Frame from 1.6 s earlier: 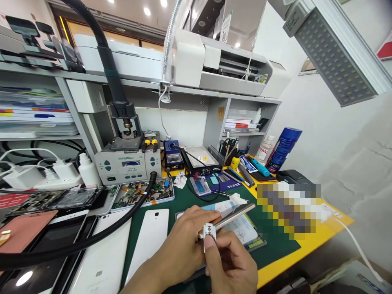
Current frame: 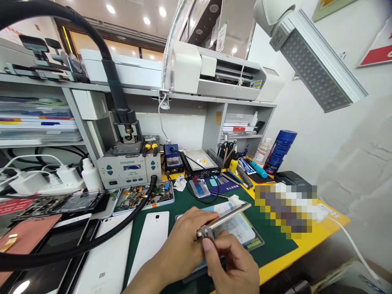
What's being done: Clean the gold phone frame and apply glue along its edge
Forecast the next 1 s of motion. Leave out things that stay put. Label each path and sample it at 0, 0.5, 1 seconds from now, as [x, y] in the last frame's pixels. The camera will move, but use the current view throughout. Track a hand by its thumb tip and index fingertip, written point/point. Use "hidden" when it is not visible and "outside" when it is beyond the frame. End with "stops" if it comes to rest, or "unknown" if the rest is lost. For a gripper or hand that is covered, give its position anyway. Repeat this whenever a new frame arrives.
double-edge razor blade: [207, 234] [219, 224] [225, 218]
left hand: [212, 234]/[225, 232] [215, 227]/[229, 226] [218, 227]/[229, 221]
right hand: [208, 238]/[209, 258] [219, 227]/[223, 251] [225, 220]/[226, 240]

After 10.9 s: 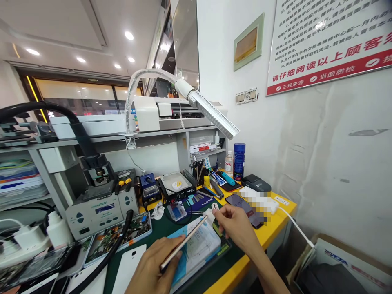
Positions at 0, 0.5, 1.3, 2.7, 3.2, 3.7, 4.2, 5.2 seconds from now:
gold smartphone: [184, 243] [187, 239] [185, 244] [184, 238] [155, 233] [159, 243] [170, 248] [169, 253]
double-edge razor blade: [216, 210] [173, 256] [209, 221] [218, 217] [223, 218] [219, 224] [183, 250] [187, 240]
left hand: [182, 253]/[189, 236] [177, 259]/[190, 242] [181, 254]/[190, 238] [180, 249]/[183, 234] [150, 226]/[138, 227] [168, 241]/[170, 232] [175, 248]/[183, 237] [176, 250]/[184, 240]
right hand: [211, 209]/[220, 221] [168, 265]/[177, 280] [205, 218]/[216, 232] [214, 216]/[222, 226] [221, 216]/[224, 225] [218, 224]/[223, 240] [182, 257]/[190, 284] [186, 245]/[198, 270]

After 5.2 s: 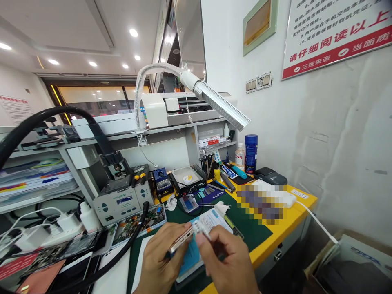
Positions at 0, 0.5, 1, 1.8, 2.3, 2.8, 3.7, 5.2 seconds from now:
gold smartphone: [183, 241] [182, 240] [187, 236] [184, 238] [190, 235] [196, 232] stops
double-edge razor blade: [198, 230] [202, 225] [178, 249] [216, 215] [203, 220] [213, 208] [195, 235] [227, 210]
left hand: [189, 239]/[196, 230] [189, 240]/[195, 231] [190, 249]/[195, 231] [189, 239]/[195, 230] unknown
right hand: [198, 235]/[211, 258] [201, 227]/[212, 249] [178, 257]/[195, 272] [216, 219]/[220, 241] [206, 221]/[199, 236] [217, 207]/[213, 222] [195, 234]/[203, 254] [225, 210]/[235, 228]

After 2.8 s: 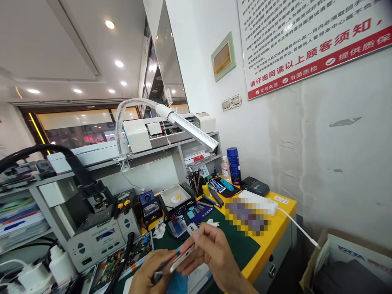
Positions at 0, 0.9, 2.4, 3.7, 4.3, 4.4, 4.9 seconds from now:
gold smartphone: [179, 260] [181, 259] [183, 261] [185, 262] [185, 263] [183, 262] [169, 250]
double-edge razor blade: [192, 230] [178, 263] [211, 229] [193, 250] [214, 229] [210, 233] [221, 229]
left hand: [172, 265]/[176, 255] [178, 267]/[180, 283] [182, 270]/[188, 261] [183, 270]/[189, 263] [183, 270]/[187, 264] [183, 269]/[186, 266] [164, 256]/[161, 253]
right hand: [195, 228]/[194, 245] [177, 262]/[188, 284] [210, 229]/[221, 247] [193, 253]/[205, 273] [212, 231]/[223, 249] [208, 234]/[219, 253] [218, 229]/[228, 248]

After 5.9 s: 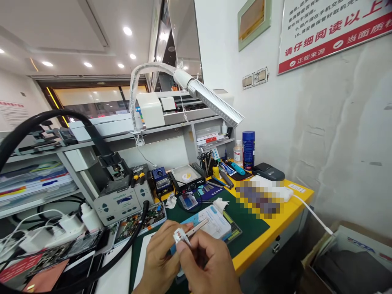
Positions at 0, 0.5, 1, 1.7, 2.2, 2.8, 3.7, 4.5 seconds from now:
gold smartphone: [191, 233] [190, 233] [187, 233] [155, 224] [159, 217] [165, 221] [171, 225] [172, 223]
double-edge razor blade: [181, 238] [216, 214] [194, 229] [228, 191] [212, 191] hidden hidden hidden
thin metal pry tool: hidden hidden hidden hidden hidden hidden [205, 184] [212, 170]
left hand: [190, 243]/[196, 229] [189, 238]/[195, 231] [189, 238]/[195, 230] [159, 203]/[163, 210] [160, 195]/[175, 200] [162, 203]/[177, 200] [164, 201]/[180, 200] [161, 200]/[181, 198]
right hand: [179, 242]/[190, 265] [215, 217]/[226, 240] [196, 231]/[208, 253] [226, 192]/[228, 197] [209, 186]/[208, 182] [208, 190]/[207, 187] [211, 188]/[208, 187] [203, 175]/[203, 179]

